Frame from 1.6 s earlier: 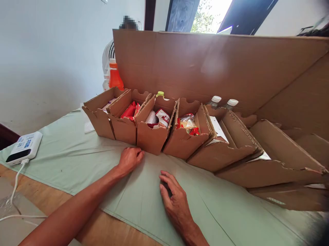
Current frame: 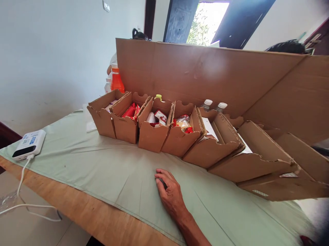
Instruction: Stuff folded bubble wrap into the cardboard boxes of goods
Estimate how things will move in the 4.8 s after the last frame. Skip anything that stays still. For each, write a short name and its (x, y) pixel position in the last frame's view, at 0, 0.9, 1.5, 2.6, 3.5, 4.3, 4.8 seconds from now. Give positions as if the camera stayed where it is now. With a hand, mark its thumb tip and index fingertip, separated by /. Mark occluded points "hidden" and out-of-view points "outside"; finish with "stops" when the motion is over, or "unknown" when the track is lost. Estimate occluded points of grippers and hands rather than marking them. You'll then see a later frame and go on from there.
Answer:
cardboard box with bright red snack packets: (129, 118) (129, 118) (122, 121) (186, 168) (180, 164) (185, 159) (185, 159)
bubble wrap sheet: hidden hidden hidden hidden hidden (87, 113) (76, 107)
right hand: (159, 179)/(154, 178) (150, 164)/(146, 156) (125, 131)/(120, 133) (206, 199)/(209, 199) (197, 243)/(190, 227) unknown

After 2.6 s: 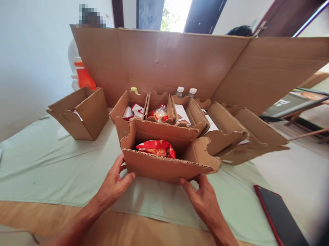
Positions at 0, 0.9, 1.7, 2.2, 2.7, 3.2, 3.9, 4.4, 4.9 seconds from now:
cardboard box with bright red snack packets: (164, 154) (160, 152) (163, 146) stops
bubble wrap sheet: hidden hidden (54, 117) (35, 112) (75, 188) (106, 228) outside (107, 229) (111, 217)
left hand: (134, 169)/(133, 154) (134, 170)/(132, 163) (60, 126)/(55, 124) (29, 117)/(33, 119) (46, 201)/(55, 204) outside/(81, 241) (83, 224)/(92, 203) (85, 201)/(91, 187) (82, 181)/(85, 165)
right hand: (183, 177)/(186, 176) (179, 216)/(173, 205) unknown

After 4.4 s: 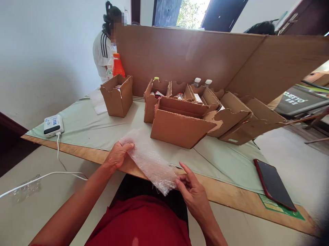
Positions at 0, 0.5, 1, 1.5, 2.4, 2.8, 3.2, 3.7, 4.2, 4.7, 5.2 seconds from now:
bubble wrap sheet: (149, 163) (148, 160) (153, 161) (152, 162) (142, 158) (142, 156) (141, 155) (143, 154) (143, 160) (144, 157) (146, 156)
left hand: (136, 144)/(135, 140) (127, 138)/(126, 130) (139, 151)/(142, 145) (139, 151)/(143, 143) (131, 173)/(136, 164) (135, 182)/(139, 173) (133, 175)/(137, 174) (133, 163)/(136, 160) (133, 169)/(137, 164) (134, 161)/(138, 156) (139, 157)/(141, 152)
right hand: (176, 177)/(177, 163) (171, 170)/(169, 173) (171, 174)/(170, 178) (169, 188)/(161, 179) (153, 173)/(151, 161) (151, 169)/(149, 158) (152, 181)/(147, 169) (154, 167)/(151, 160) (151, 169)/(146, 166) (149, 168)/(145, 164) (152, 161)/(151, 157)

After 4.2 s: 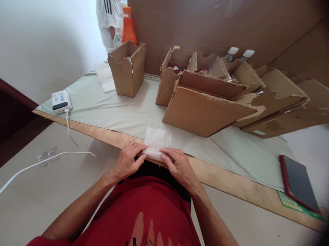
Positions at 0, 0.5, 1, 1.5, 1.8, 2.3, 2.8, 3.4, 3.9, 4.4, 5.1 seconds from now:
cardboard box with bright red snack packets: (207, 106) (207, 106) (207, 106) (207, 106) (207, 106) (207, 106) (207, 106) (207, 106) (207, 106) (207, 106) (186, 113)
bubble wrap sheet: (156, 146) (156, 143) (158, 142) (159, 139) (161, 145) (169, 170) (175, 163) hidden hidden (147, 74) (147, 74)
left hand: (145, 154)/(148, 149) (146, 146)/(150, 141) (151, 142)/(153, 137) (148, 142)/(149, 137) (163, 153)/(165, 146) (169, 171)/(172, 168) (172, 172)/(184, 157) (196, 103)/(210, 94) (194, 107)/(205, 105) (177, 109)/(170, 91) (166, 122)/(155, 111)
right hand: (164, 155)/(158, 152) (162, 154)/(157, 150) (165, 148)/(164, 143) (166, 144)/(163, 139) (166, 153)/(162, 150) (178, 180)/(172, 148) (191, 161)/(188, 155) unknown

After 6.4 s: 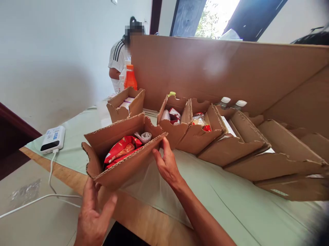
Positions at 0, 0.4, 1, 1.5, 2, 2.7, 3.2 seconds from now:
cardboard box with bright red snack packets: (123, 152) (125, 143) (126, 140) (125, 139) (133, 136) (148, 115) (149, 115)
left hand: (112, 190)/(96, 170) (120, 189)/(104, 167) (125, 184)/(111, 163) (122, 183)/(110, 165) (136, 184)/(127, 161) (156, 145)/(150, 128) (124, 115)/(124, 103)
right hand: (155, 149)/(157, 134) (149, 141)/(153, 124) (147, 146)/(147, 128) (149, 130)/(139, 125) (153, 142)/(151, 126) (154, 151)/(150, 147) (154, 150)/(150, 147)

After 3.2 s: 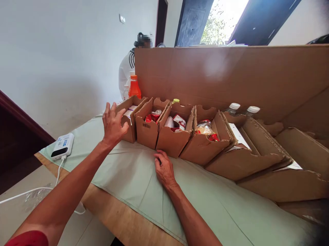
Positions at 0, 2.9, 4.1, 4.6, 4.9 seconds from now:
cardboard box with white and purple packs: (130, 118) (215, 173) (210, 169) stops
bubble wrap sheet: (109, 122) (109, 122) (109, 122) (110, 125) (129, 159)
left hand: (126, 124)/(126, 112) (165, 175)/(169, 165) (112, 140)/(111, 132) (110, 135)/(111, 135) (129, 169)/(129, 173)

